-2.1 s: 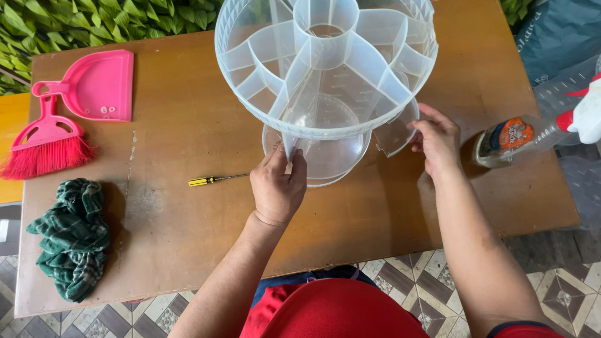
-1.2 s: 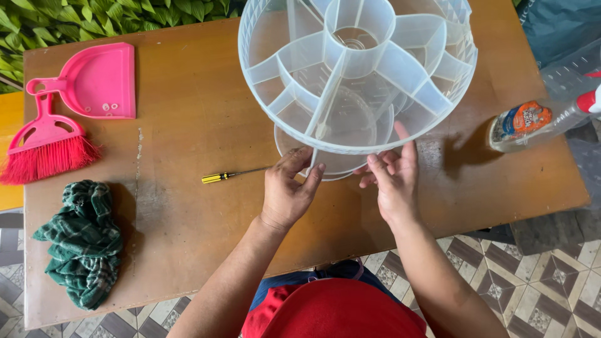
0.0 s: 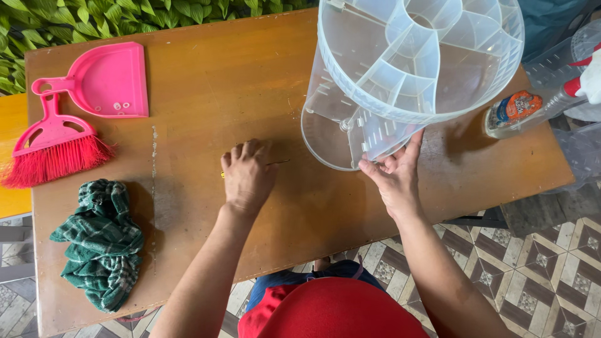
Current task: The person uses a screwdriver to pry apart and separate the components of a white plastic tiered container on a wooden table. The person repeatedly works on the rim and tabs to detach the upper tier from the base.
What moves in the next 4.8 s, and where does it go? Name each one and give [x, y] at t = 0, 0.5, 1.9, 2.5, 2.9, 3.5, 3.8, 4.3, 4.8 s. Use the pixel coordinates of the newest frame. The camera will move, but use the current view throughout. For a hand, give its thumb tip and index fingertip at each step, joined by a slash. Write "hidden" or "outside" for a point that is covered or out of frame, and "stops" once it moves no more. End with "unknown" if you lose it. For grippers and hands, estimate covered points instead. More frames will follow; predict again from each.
translucent white tiered organizer: [399, 75] [405, 78] [401, 75] [403, 77] [392, 80] [401, 83] [376, 95] stops
yellow-handled screwdriver: [270, 163] [325, 137] [353, 123] hidden hidden [280, 148] [188, 131] [114, 110] hidden
left hand: [275, 164]/[268, 145] [317, 145]/[320, 141] [337, 152]/[339, 136] [356, 157]/[358, 113] [348, 165]/[356, 135] [272, 162]/[280, 134] [181, 145]/[181, 115] [97, 128]/[94, 102] [82, 106]/[81, 119]
right hand: [364, 164]/[420, 121] [368, 157]/[384, 126] [368, 156]/[368, 147] [371, 155]/[373, 141] [370, 155]/[372, 138] [368, 172]/[410, 144] [281, 184]/[282, 173] [192, 157]/[191, 147] [192, 155]/[190, 145]

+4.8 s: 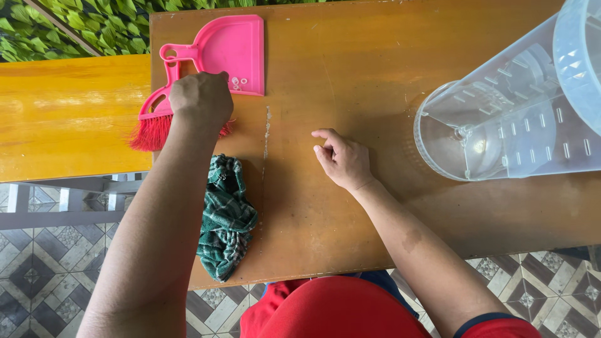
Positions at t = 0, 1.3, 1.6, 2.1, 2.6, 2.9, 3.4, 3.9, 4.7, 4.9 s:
translucent white tiered organizer: [521, 113] [583, 101] [582, 102] [580, 101] [588, 104] [585, 103] [580, 101] [587, 97] [520, 109] [520, 109]
yellow-handled screwdriver: hidden [525, 170] [527, 171] [536, 169] hidden hidden hidden [493, 178] [314, 137] [275, 127]
left hand: [223, 84]/[215, 95] [491, 180]/[505, 168] [493, 181]/[504, 169] [503, 184]/[497, 181] [503, 200]/[532, 158] [497, 198]/[527, 156] [502, 203]/[519, 169] [475, 188]/[490, 161] [303, 150]/[312, 116] [272, 141]/[275, 124]
right hand: [316, 146]/[316, 135] [529, 182]/[555, 156] [529, 181]/[550, 157] [521, 179]/[531, 169] [528, 179]/[536, 174] [528, 179]/[537, 176] [525, 179]/[534, 174] [528, 198]/[569, 167] [326, 115]/[324, 115] [291, 90]/[293, 91]

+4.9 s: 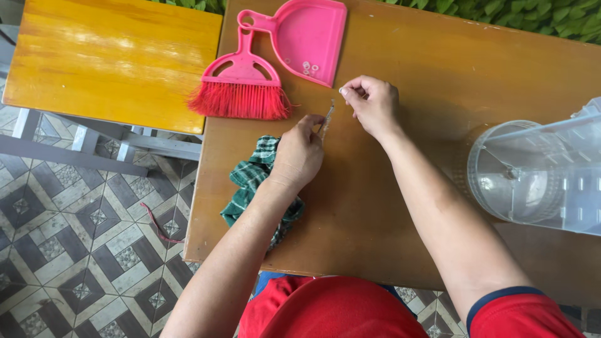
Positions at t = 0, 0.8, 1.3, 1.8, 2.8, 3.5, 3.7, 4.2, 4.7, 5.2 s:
translucent white tiered organizer: [545, 174] [545, 174] outside [586, 149] [555, 141] [570, 147] [567, 145] [589, 145] outside [600, 155]
yellow-handled screwdriver: [324, 122] [378, 152] [365, 171] stops
small clear plastic tray: hidden hidden [584, 237] outside [595, 167] [600, 179] outside outside stops
left hand: [315, 136]/[321, 119] [360, 162]/[373, 153] [540, 249]/[550, 195] [540, 240]/[561, 195] [497, 225]/[496, 204] [482, 226]/[488, 211] [483, 226]/[488, 212] [517, 230]/[513, 210] [522, 151]/[543, 109] [540, 180]/[528, 173]
right hand: [344, 90]/[345, 91] [421, 186]/[415, 178] outside/[600, 234] [595, 222]/outside [585, 164]/[584, 169] [586, 189]/[593, 174] [570, 191]/[594, 179] [573, 233]/[574, 214] [512, 216]/[553, 195] [544, 204]/[554, 185]

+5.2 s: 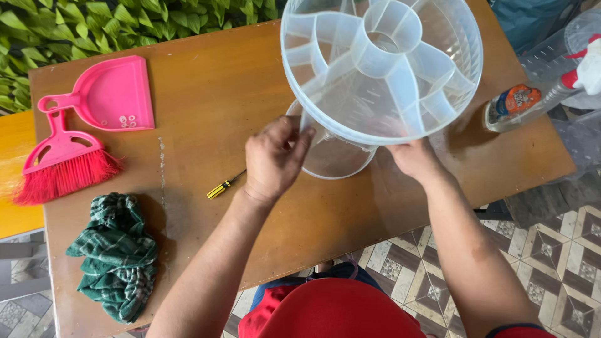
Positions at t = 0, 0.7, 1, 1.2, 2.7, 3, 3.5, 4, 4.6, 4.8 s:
translucent white tiered organizer: [371, 83] [368, 82] [376, 82] [381, 83] [372, 87] [372, 87] [369, 95] [375, 91] [345, 102] [346, 99]
yellow-handled screwdriver: [230, 182] [230, 182] [230, 182] [230, 182] [230, 182] [247, 168] [377, 198] [454, 129] [326, 81] [324, 75]
left hand: [311, 131]/[301, 130] [269, 76]/[253, 15] [316, 69]/[314, 36] [290, 75]/[292, 37] [260, 160]/[251, 139] [239, 174]/[238, 173] [319, 181]/[318, 155] [346, 150]/[346, 132] [276, 106]/[280, 94] [278, 105]/[281, 94]
right hand: [378, 138]/[377, 119] [439, 71]/[504, 28] [429, 72]/[471, 29] [437, 63]/[468, 26] [309, 199]/[307, 199] [275, 198]/[273, 192] [385, 203]/[372, 197] [474, 114]/[457, 120] [340, 67]/[334, 72] [331, 66]/[339, 67]

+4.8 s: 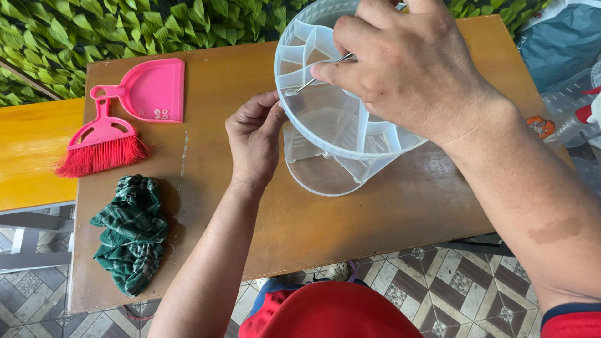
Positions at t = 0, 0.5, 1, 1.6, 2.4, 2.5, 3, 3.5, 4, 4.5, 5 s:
yellow-handled screwdriver: [321, 75] [329, 80] [316, 93] [277, 98] [258, 101] [274, 99] [296, 98] [346, 105] [421, 29] hidden [345, 46]
right hand: [324, 66]/[333, 68] [335, 70]/[323, 72] [336, 73]/[309, 79] [346, 75]/[309, 78] [345, 74]/[311, 82] [357, 70]/[319, 76] [327, 73]/[316, 82] [328, 82]/[326, 89] [336, 92]/[306, 92] [328, 86]/[288, 97] [324, 92]/[290, 94]

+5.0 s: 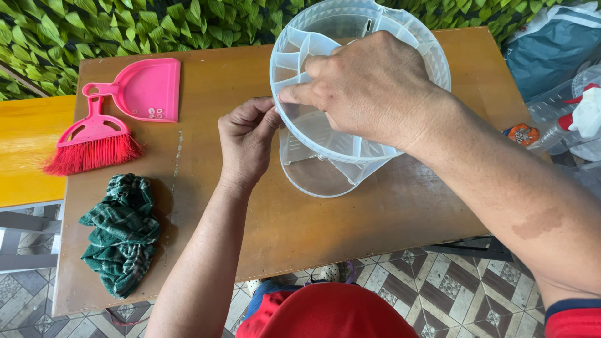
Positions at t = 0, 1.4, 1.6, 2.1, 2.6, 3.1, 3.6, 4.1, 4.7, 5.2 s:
translucent white tiered organizer: [346, 103] [354, 102] [354, 102] [354, 102] [354, 102] [354, 102] [352, 110] [333, 97] [318, 111] [318, 111]
yellow-handled screwdriver: [368, 27] [300, 151] [222, 231] [211, 123] [198, 95] [304, 124] [451, 163] [418, 126] [470, 137] [303, 84]
left hand: [281, 107]/[286, 103] [263, 122]/[261, 105] [225, 143]/[225, 132] [138, 172]/[139, 164] [129, 172]/[133, 165] [213, 158]/[214, 153] [394, 195]/[355, 136] [359, 175]/[355, 133] [274, 133]/[283, 127] [225, 112]/[226, 87]
right hand: [323, 92]/[290, 93] [299, 123]/[300, 130] [239, 193]/[240, 196] [203, 130]/[206, 128] [191, 101]/[192, 98] [262, 174]/[259, 172] [465, 113]/[469, 101] [396, 85]/[388, 84] [481, 128]/[456, 129] [334, 69]/[314, 77]

